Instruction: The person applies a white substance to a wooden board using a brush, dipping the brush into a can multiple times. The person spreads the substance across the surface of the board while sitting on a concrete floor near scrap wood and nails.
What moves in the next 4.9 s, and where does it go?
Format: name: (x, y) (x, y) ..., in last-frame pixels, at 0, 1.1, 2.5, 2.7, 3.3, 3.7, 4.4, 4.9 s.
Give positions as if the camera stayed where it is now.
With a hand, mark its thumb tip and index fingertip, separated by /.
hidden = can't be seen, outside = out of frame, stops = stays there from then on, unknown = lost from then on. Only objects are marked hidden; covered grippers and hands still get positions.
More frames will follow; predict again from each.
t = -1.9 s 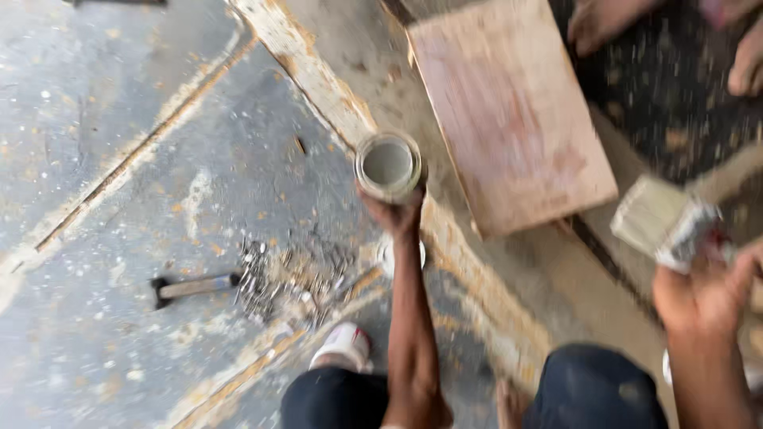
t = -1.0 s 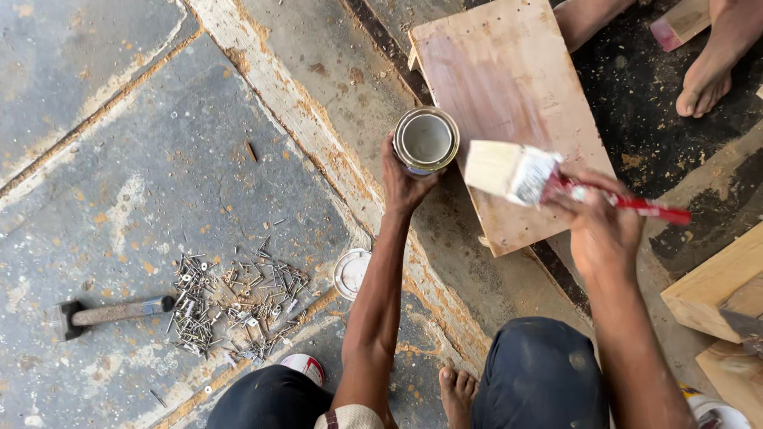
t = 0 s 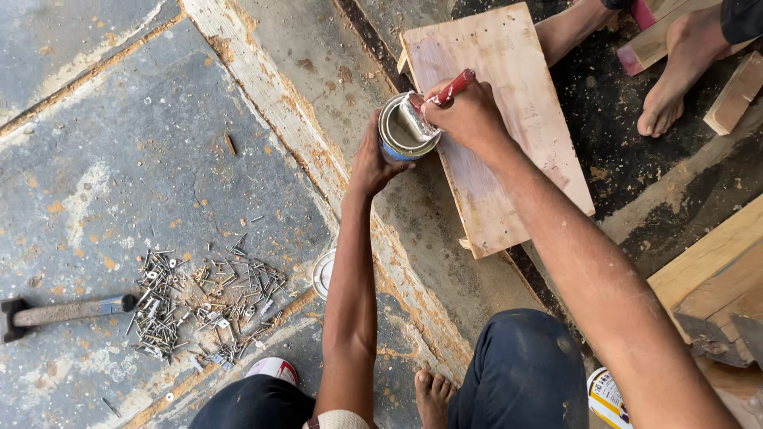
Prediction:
open paint can with blue label: (409, 129) (416, 96) stops
red-handled paintbrush: (432, 105) (602, 193) (480, 19) (470, 19) (476, 20) (478, 11) (513, 149) outside
wooden board with legs: (495, 129) (501, 95) (520, 95) (524, 101) (519, 94) (518, 92) (512, 82) (508, 81)
left hand: (417, 167)/(376, 105) (455, 170)/(461, 174) (466, 198)/(452, 184) (464, 202)/(451, 186) (468, 205)/(446, 186) (470, 207)/(448, 187) (461, 208)/(450, 189) (457, 209)/(452, 193)
right hand: (426, 105)/(433, 102) (622, 207)/(619, 191) (485, 30)/(475, 15) (483, 31)/(471, 16) (487, 32)/(477, 22) (491, 25)/(478, 20) (528, 153)/(510, 150) (493, 9)/outside

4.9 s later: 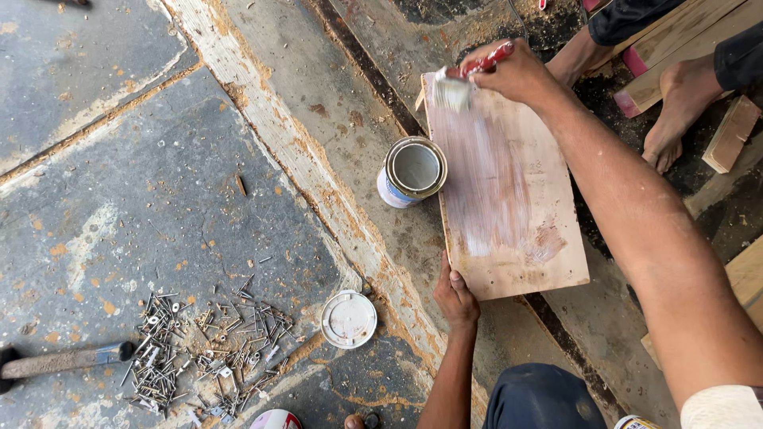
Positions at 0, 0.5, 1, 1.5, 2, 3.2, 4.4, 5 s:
open paint can with blue label: (412, 172) (412, 172) (412, 172) (412, 172) (412, 172) (412, 172) (335, 136) (363, 134)
red-handled paintbrush: (465, 74) (480, 142) (497, 276) (538, 259) (499, 228) (558, 232) (357, 105) (400, 110)
wooden board with legs: (504, 182) (485, 135) stops
left hand: (454, 272)/(446, 250) (471, 278)/(464, 254) (453, 274)/(461, 259) (457, 259)/(460, 242) (459, 260)/(461, 245) (478, 263)/(475, 243) (364, 171)/(319, 127) (378, 170)/(344, 143)
right hand: (475, 82)/(467, 70) (493, 159)/(482, 149) (518, 292)/(499, 274) (533, 258)/(533, 245) (505, 245)/(503, 239) (558, 246)/(562, 224) (350, 113)/(361, 117) (404, 107)/(407, 99)

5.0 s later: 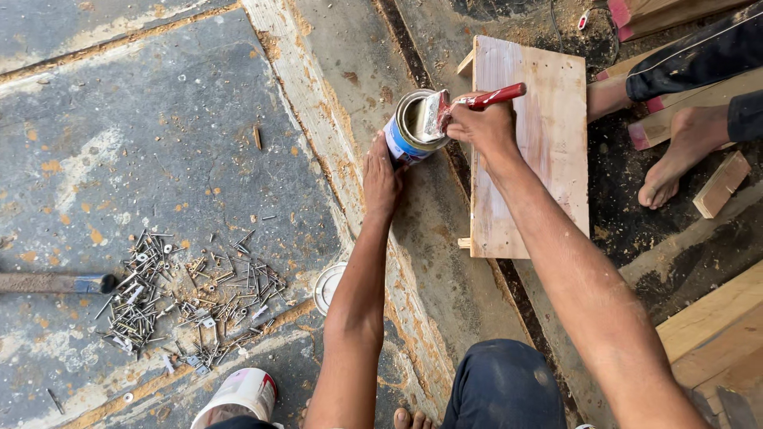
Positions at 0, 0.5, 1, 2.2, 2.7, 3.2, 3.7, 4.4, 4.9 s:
red-handled paintbrush: (453, 110) (491, 125) (491, 145) (527, 276) (487, 252) (513, 260) (526, 250) (517, 280) (478, 239)
left hand: (408, 165)/(381, 133) (399, 166)/(374, 134) (389, 173)/(368, 143) (439, 241)/(445, 226) (437, 240)/(444, 226) (440, 240)/(447, 228) (441, 242)/(448, 229) (435, 240)/(442, 229) (435, 242)/(441, 231)
right hand: (459, 107)/(461, 99) (504, 122)/(503, 121) (512, 150)/(508, 146) (531, 282)/(523, 266) (492, 270)/(483, 258) (514, 272)/(505, 255) (542, 248)/(540, 239) (522, 290)/(513, 270) (485, 258)/(472, 246)

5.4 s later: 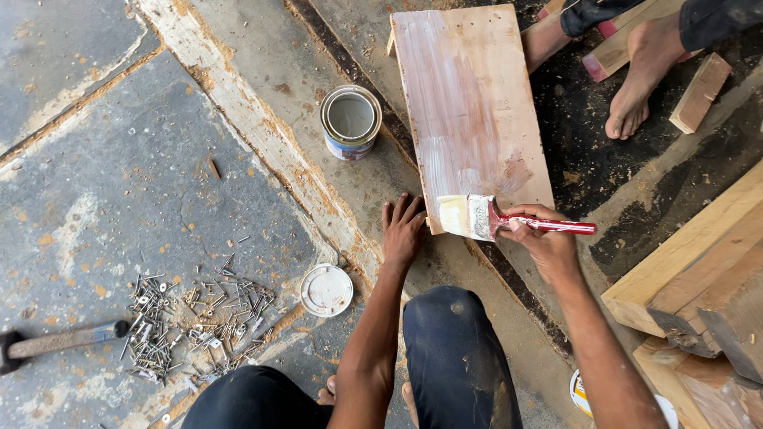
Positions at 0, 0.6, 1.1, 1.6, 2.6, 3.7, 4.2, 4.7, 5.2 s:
red-handled paintbrush: (501, 220) (503, 221) (527, 188) (566, 185) (590, 173) (572, 165) (519, 163) (492, 166) (509, 154)
left hand: (422, 226)/(426, 214) (416, 218)/(423, 207) (415, 217)/(421, 206) (412, 215)/(419, 202) (413, 214)/(415, 198) (409, 207)/(413, 193) stops
right hand: (508, 226)/(505, 212) (511, 219)/(511, 209) (533, 186)/(532, 178) (578, 180)/(579, 173) (585, 167)/(590, 169) (561, 175)/(565, 164) (532, 153)/(534, 151) (501, 178)/(493, 162) (527, 157)/(523, 154)

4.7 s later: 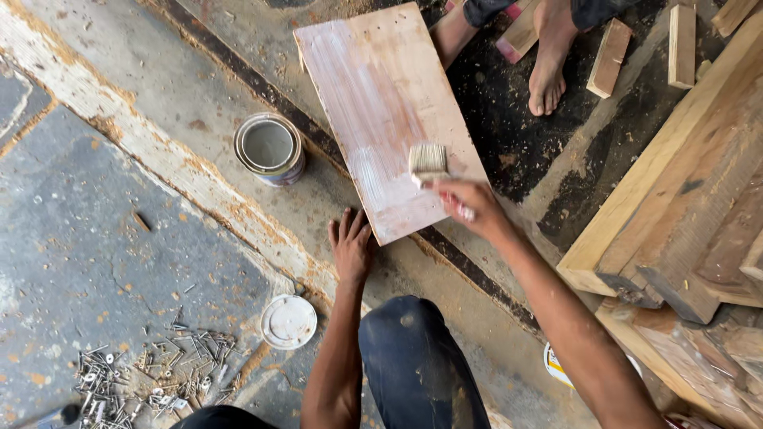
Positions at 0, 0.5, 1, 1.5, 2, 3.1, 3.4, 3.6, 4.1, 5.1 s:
red-handled paintbrush: (438, 185) (454, 173) (520, 133) (480, 177) (413, 159) (333, 121) (330, 147) (328, 142) (335, 139) (373, 132)
left hand: (370, 232)/(370, 217) (372, 230)/(375, 214) (377, 232)/(379, 215) (381, 235)/(385, 220) (402, 253)/(403, 242) (410, 271)/(406, 254) (413, 271)/(408, 254) (413, 269)/(409, 253) (409, 268)/(404, 248) (408, 263)/(403, 244)
right hand: (447, 196)/(438, 181) (470, 174)/(467, 171) (518, 142)/(519, 122) (497, 192)/(485, 181) (428, 162)/(428, 150) (333, 112)/(338, 110) (334, 146)/(333, 140) (326, 143)/(328, 137) (332, 137)/(334, 131) (385, 123)/(387, 120)

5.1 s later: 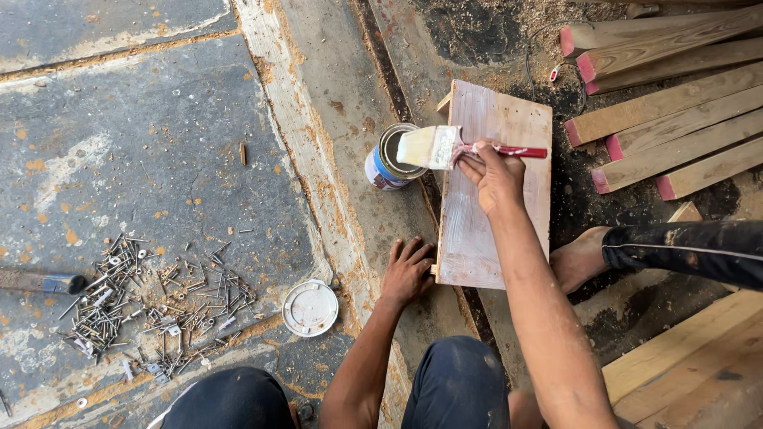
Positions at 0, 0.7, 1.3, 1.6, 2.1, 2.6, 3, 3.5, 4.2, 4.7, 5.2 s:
red-handled paintbrush: (461, 149) (580, 210) (564, 243) (548, 168) (586, 193) (576, 255) (553, 266) (559, 242) (568, 263) (586, 255) (574, 235)
wooden board with legs: (495, 187) (500, 175) (522, 164) stops
left hand: (432, 280)/(433, 260) (424, 264)/(416, 246) (433, 244)/(427, 223) (433, 249)/(423, 226) (431, 254)/(422, 234) (423, 253)/(415, 230) (423, 250)/(415, 231) (421, 253)/(413, 230) (420, 251)/(411, 230) (416, 257)/(409, 232) (415, 249)/(407, 227)
right hand: (479, 146)/(479, 144) (597, 226)/(600, 218) (567, 242)/(561, 226) (551, 186)/(544, 174) (588, 214)/(584, 199) (574, 268)/(568, 252) (557, 284)/(549, 265) (561, 245)/(558, 238) (574, 267)/(570, 260) (583, 251)/(582, 244) (575, 246)/(574, 241)

